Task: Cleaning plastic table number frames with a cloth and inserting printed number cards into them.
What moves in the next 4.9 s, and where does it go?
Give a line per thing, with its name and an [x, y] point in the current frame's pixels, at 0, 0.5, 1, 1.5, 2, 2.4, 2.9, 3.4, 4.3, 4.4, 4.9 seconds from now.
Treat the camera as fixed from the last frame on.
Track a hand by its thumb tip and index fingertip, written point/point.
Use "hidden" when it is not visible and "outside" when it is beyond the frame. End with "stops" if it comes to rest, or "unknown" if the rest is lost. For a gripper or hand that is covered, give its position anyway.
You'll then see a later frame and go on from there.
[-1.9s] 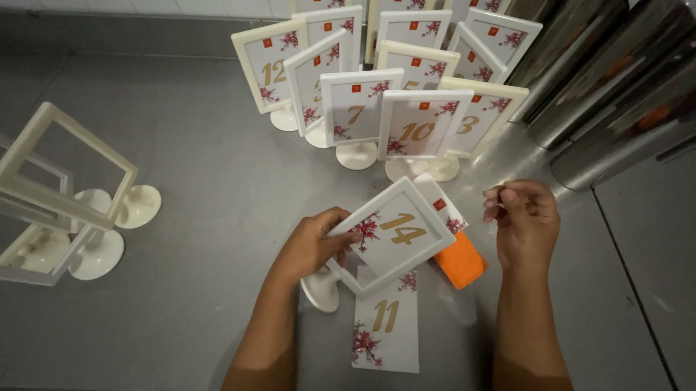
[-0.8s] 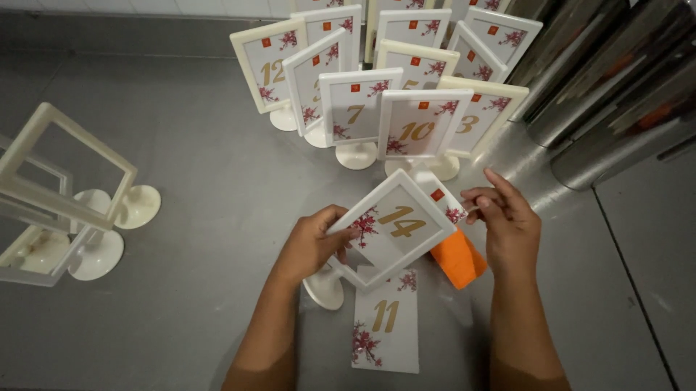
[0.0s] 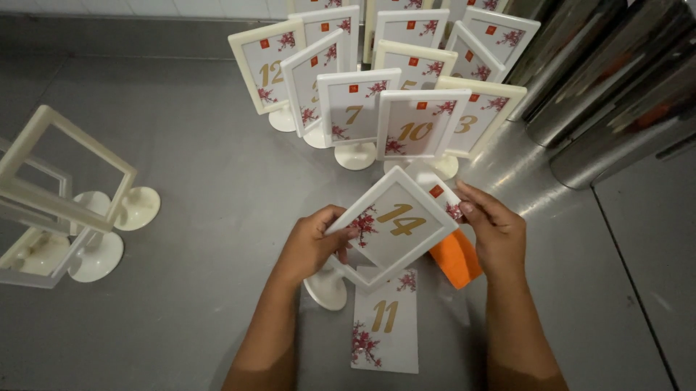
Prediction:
white plastic stand frame: [391, 226] [376, 205] [356, 197] [357, 198] [334, 175] [310, 145] stops
number 14 card: [401, 218] [381, 192] [357, 190] [358, 200] [335, 179] [312, 150] stops
orange cloth: [456, 257] [456, 257] [456, 257] [456, 257] [456, 257] [456, 257] [428, 248] [486, 285] [511, 296] stops
white plastic stand frame: [33, 241] [33, 241] [33, 241] [33, 241] [33, 241] [33, 241] [33, 241] outside [405, 196] [410, 192] [382, 204]
left hand: [357, 231]/[357, 226] [339, 216]/[338, 211] [335, 208]/[336, 195] [337, 214]/[335, 203] [313, 203]/[299, 189] [313, 200]/[285, 172] [39, 273]/outside outside [356, 200]/[377, 191] [350, 196]/[380, 186] [328, 207]/[403, 193]
right hand: [464, 206]/[464, 184] [416, 224]/[416, 182] [383, 200]/[380, 193] [382, 213]/[381, 201] [371, 221]/[377, 186] [357, 202]/[361, 167] [420, 255]/[413, 226] [458, 287]/[462, 256] [442, 244]/[447, 218] [447, 241]/[450, 219] [427, 265]/[434, 230]

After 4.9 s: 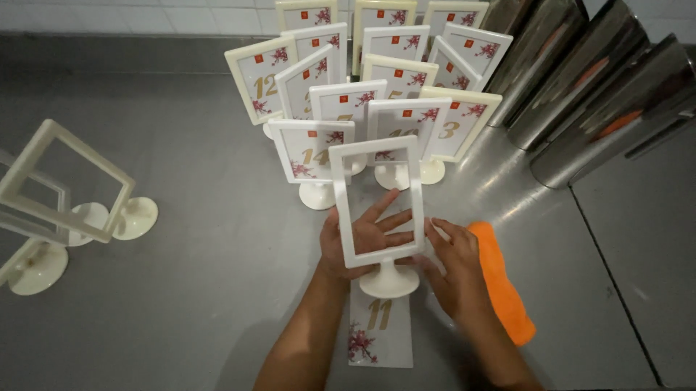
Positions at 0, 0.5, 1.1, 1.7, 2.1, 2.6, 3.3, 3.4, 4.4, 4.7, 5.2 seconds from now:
orange cloth: [500, 283] [476, 252] [368, 272] [384, 277] [372, 284] [403, 234] [386, 240] [372, 259] [389, 240] [373, 257] [371, 271]
white plastic stand frame: [378, 202] [370, 196] [363, 193] [376, 198] [380, 202] [360, 191] [360, 191] [369, 193] [355, 189] [364, 192] [365, 194]
left hand: [329, 208]/[397, 192] [317, 205]/[387, 188] [312, 205]/[382, 188] [325, 209]/[391, 194] [328, 210]/[393, 195] [309, 203]/[377, 185] [314, 199]/[374, 182] [320, 199]/[378, 184] [305, 199]/[369, 178] [317, 199]/[377, 181] [318, 200]/[377, 183]
right hand: [423, 259]/[428, 226] [467, 279]/[483, 244] [385, 286]/[365, 270] [389, 286]/[373, 274] [375, 294]/[355, 285] [420, 246]/[414, 224] [387, 266]/[386, 241] [378, 275]/[369, 258] [400, 255]/[392, 239] [382, 277]/[367, 259] [383, 281]/[366, 273]

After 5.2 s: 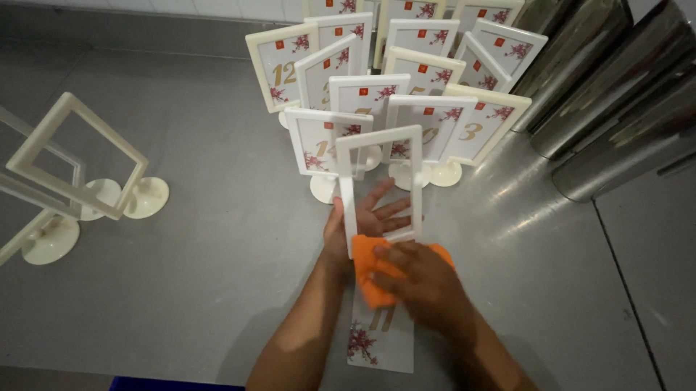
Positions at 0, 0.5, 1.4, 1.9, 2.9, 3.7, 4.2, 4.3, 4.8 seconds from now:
orange cloth: [381, 270] [399, 251] [438, 213] [427, 238] [445, 161] [426, 165] [384, 253] stops
white plastic stand frame: [381, 191] [384, 193] [394, 201] [391, 198] [405, 209] [406, 209] [409, 207] [410, 206] [413, 211]
left hand: [331, 194]/[393, 181] [332, 194]/[396, 185] [341, 196]/[409, 193] [336, 194]/[405, 190] [354, 203]/[419, 200] [352, 201]/[422, 203] [370, 200]/[427, 205] [378, 202]/[428, 205] [382, 208]/[424, 205]
right hand: [391, 282]/[375, 272] [416, 281]/[396, 255] [445, 230]/[433, 211] [436, 260]/[417, 238] [454, 190]/[440, 158] [436, 194]/[417, 167] [378, 289]/[356, 275] [375, 279]/[358, 262] [378, 287]/[361, 269]

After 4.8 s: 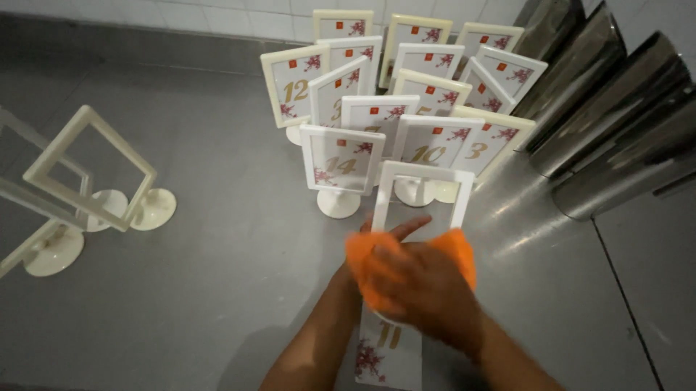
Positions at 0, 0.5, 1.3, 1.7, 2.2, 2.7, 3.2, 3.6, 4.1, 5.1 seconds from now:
orange cloth: [398, 266] [426, 200] [402, 244] [420, 289] [401, 296] [416, 291] [440, 304] [391, 320] [450, 280] [411, 286]
white plastic stand frame: [419, 225] [423, 235] [422, 225] [411, 221] [413, 223] [406, 217] [405, 219] [426, 231] [409, 219] [405, 215]
left hand: [389, 221]/[429, 219] [381, 217]/[431, 230] [370, 208]/[428, 221] [358, 211]/[423, 212] [359, 215]/[425, 213] [351, 213]/[418, 206] [351, 219]/[420, 208] [369, 227]/[429, 215] [353, 218]/[420, 205] [354, 216]/[420, 205]
right hand: [387, 300]/[371, 282] [430, 234]/[416, 197] [404, 266]/[385, 244] [445, 319]/[411, 289] [413, 319]/[390, 297] [432, 316]/[411, 289] [459, 318]/[436, 299] [411, 343]/[386, 314] [462, 304]/[452, 280] [428, 306]/[406, 284]

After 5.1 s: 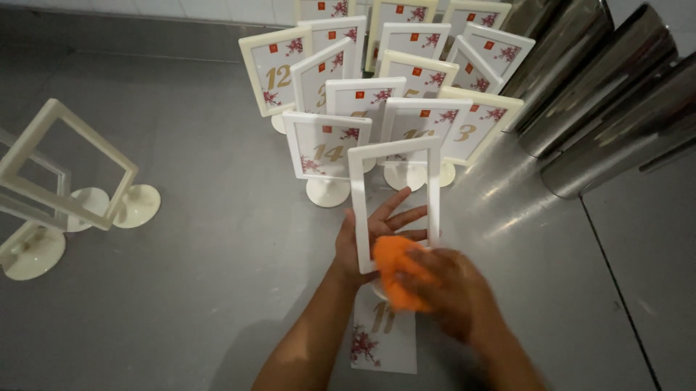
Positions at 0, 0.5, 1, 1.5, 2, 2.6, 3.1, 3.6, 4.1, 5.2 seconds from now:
orange cloth: [403, 274] [466, 216] [449, 240] [409, 208] [496, 212] [497, 273] [497, 273] [497, 273] [468, 246] [410, 276]
white plastic stand frame: [396, 203] [410, 217] [400, 208] [420, 221] [406, 209] [401, 204] [445, 194] [412, 210] [401, 205] [403, 201]
left hand: [344, 206]/[410, 192] [352, 205]/[425, 204] [341, 201]/[416, 198] [363, 214]/[416, 210] [351, 206]/[418, 198] [356, 218]/[410, 188] [347, 195]/[390, 176] [359, 207]/[427, 202] [342, 209]/[415, 193] [359, 207]/[415, 193]
right hand: [422, 293]/[399, 273] [475, 237]/[464, 215] [454, 260]/[448, 239] [420, 233]/[405, 207] [503, 245]/[505, 209] [415, 275]/[433, 239] [471, 262]/[456, 244] [442, 263]/[453, 234] [466, 274]/[473, 239] [434, 309]/[411, 273]

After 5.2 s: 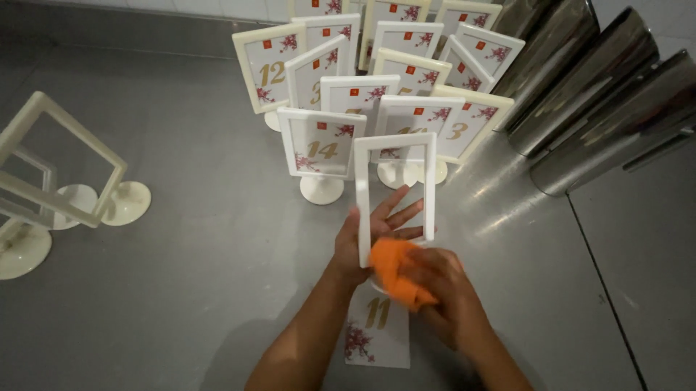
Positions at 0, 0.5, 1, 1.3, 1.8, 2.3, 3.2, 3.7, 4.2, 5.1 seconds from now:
orange cloth: [402, 273] [474, 255] [407, 291] [423, 291] [402, 299] [411, 295] [410, 277] [427, 273] [424, 271] [452, 255]
right hand: [426, 305]/[403, 269] [501, 254]/[490, 238] [395, 330]/[383, 288] [434, 295]/[418, 269] [406, 313]/[384, 291] [420, 306]/[405, 276] [409, 307]/[415, 260] [430, 289]/[423, 259] [428, 279]/[418, 253] [451, 262]/[449, 247]

